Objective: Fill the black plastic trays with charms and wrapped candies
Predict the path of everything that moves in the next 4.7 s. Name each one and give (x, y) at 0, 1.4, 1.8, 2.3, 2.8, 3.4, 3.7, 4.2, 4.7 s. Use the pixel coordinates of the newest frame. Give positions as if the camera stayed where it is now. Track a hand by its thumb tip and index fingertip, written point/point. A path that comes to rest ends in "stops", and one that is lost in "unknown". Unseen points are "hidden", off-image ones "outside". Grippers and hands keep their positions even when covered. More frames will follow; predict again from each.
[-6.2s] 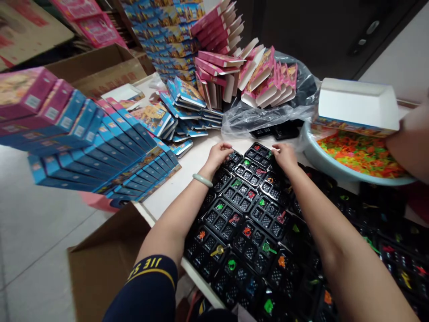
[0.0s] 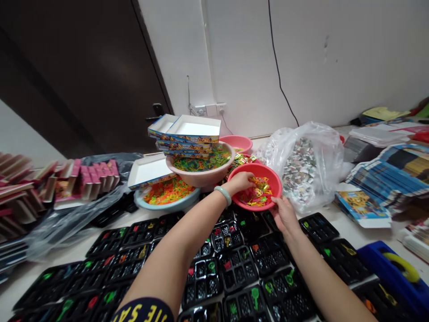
small red bowl of charms: (256, 187) (257, 159) stops
handful of colorful plastic charms: (255, 183) (235, 237) (250, 248) (235, 250) (254, 267) (272, 293) (265, 292) outside outside
magenta plastic charm: hidden hidden hidden hidden hidden (309, 296) (302, 308) stops
left hand: (255, 186)/(257, 182) (241, 232)/(242, 229) (257, 244)/(256, 239) (243, 245)/(242, 241) (262, 266)/(260, 260) (286, 288)/(281, 278) (278, 289)/(274, 280) outside outside
right hand: (271, 198)/(275, 196) (248, 221)/(248, 223) (264, 238)/(266, 238) (265, 224)/(263, 225) (274, 253)/(271, 250) (301, 284)/(302, 284) (305, 303)/(302, 297) outside outside

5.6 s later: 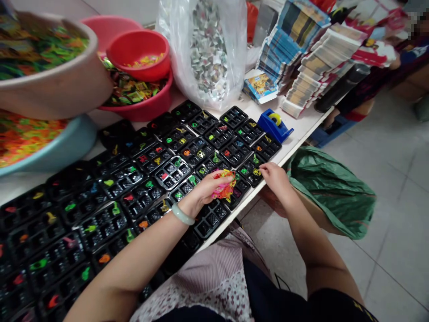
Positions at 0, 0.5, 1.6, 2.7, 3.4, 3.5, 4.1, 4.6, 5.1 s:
handful of colorful plastic charms: (225, 185) (229, 185) (194, 185) (207, 162) (205, 154) (206, 153) (211, 152) (202, 151) (185, 154)
left hand: (235, 180)/(231, 178) (239, 179)/(237, 176) (202, 176)/(203, 176) (209, 151)/(209, 152) (208, 144)/(208, 146) (209, 143)/(208, 145) (213, 143)/(213, 145) (206, 142)/(208, 143) (189, 144)/(189, 147)
right hand: (262, 169)/(259, 170) (241, 171)/(242, 171) (232, 228)/(227, 224) (215, 168)/(217, 168) (236, 135)/(234, 135) (218, 154)/(215, 145) (218, 140)/(219, 142) (238, 116)/(239, 116) (228, 120)/(226, 121)

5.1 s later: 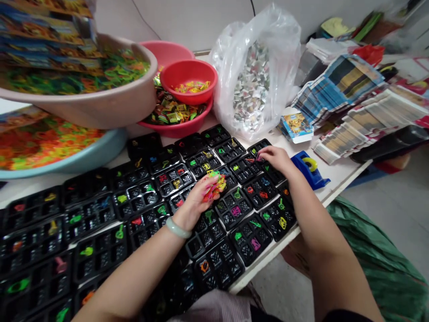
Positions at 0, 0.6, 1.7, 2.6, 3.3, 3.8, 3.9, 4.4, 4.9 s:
handful of colorful plastic charms: (214, 187) (211, 187) (208, 187) (210, 196) (180, 189) (184, 189) (181, 189) (166, 200) (159, 206)
left hand: (221, 178)/(219, 179) (218, 179)/(217, 178) (215, 178)/(215, 178) (223, 189)/(220, 188) (188, 177)/(187, 180) (190, 179)/(189, 180) (188, 177)/(187, 179) (172, 187)/(174, 189) (166, 193)/(167, 194)
right hand: (261, 153)/(258, 153) (251, 165)/(247, 163) (232, 154)/(232, 154) (210, 183)/(211, 182) (201, 146)/(199, 145) (186, 172)/(191, 173) (187, 163)/(192, 166) (196, 149)/(194, 147) (167, 185)/(169, 184)

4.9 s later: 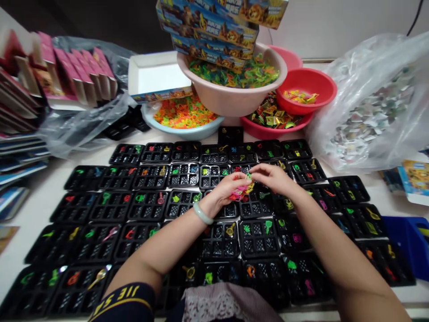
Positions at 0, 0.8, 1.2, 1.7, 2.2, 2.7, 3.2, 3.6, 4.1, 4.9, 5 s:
handful of colorful plastic charms: (241, 189) (184, 204) (197, 210) (198, 209) (203, 207) (191, 211) (195, 221) (189, 237) (190, 266) (176, 302) (169, 309)
left hand: (254, 182)/(248, 181) (192, 195)/(194, 190) (206, 204)/(207, 198) (206, 199)/(206, 197) (208, 199)/(208, 195) (196, 203)/(197, 198) (198, 213)/(198, 207) (196, 229)/(197, 223) (202, 257)/(203, 248) (190, 291)/(192, 278) (184, 295)/(184, 283)
right hand: (252, 173)/(250, 173) (214, 157)/(213, 156) (204, 199)/(208, 200) (205, 200)/(207, 197) (208, 197)/(209, 193) (215, 182)/(214, 181) (210, 221)/(216, 217) (219, 223)/(219, 217) (217, 238)/(221, 235) (197, 292)/(198, 281) (182, 291)/(188, 284)

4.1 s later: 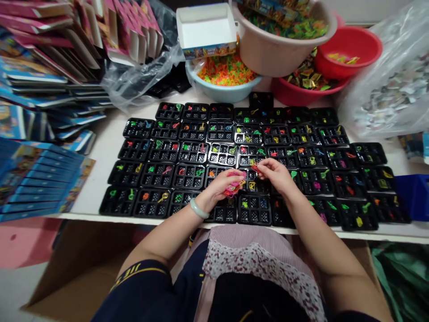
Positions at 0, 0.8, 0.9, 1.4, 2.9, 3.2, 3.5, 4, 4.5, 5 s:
handful of colorful plastic charms: (235, 185) (227, 203) (223, 206) (193, 211) (201, 197) (201, 185) (201, 175) (204, 172) (203, 163) (197, 148)
left hand: (245, 178)/(243, 176) (238, 196)/(237, 192) (234, 198)/(231, 194) (203, 203)/(202, 201) (208, 181)/(209, 181) (207, 172)/(209, 172) (206, 163)/(206, 163) (205, 153)/(209, 161) (208, 152)/(208, 153) (202, 137)/(200, 141)
right hand: (256, 167)/(257, 169) (242, 199)/(241, 195) (232, 196)/(234, 195) (223, 215)/(221, 211) (207, 191)/(204, 191) (221, 161)/(221, 162) (207, 171)/(202, 162) (204, 169)/(203, 169) (212, 147)/(215, 148) (213, 134)/(214, 133)

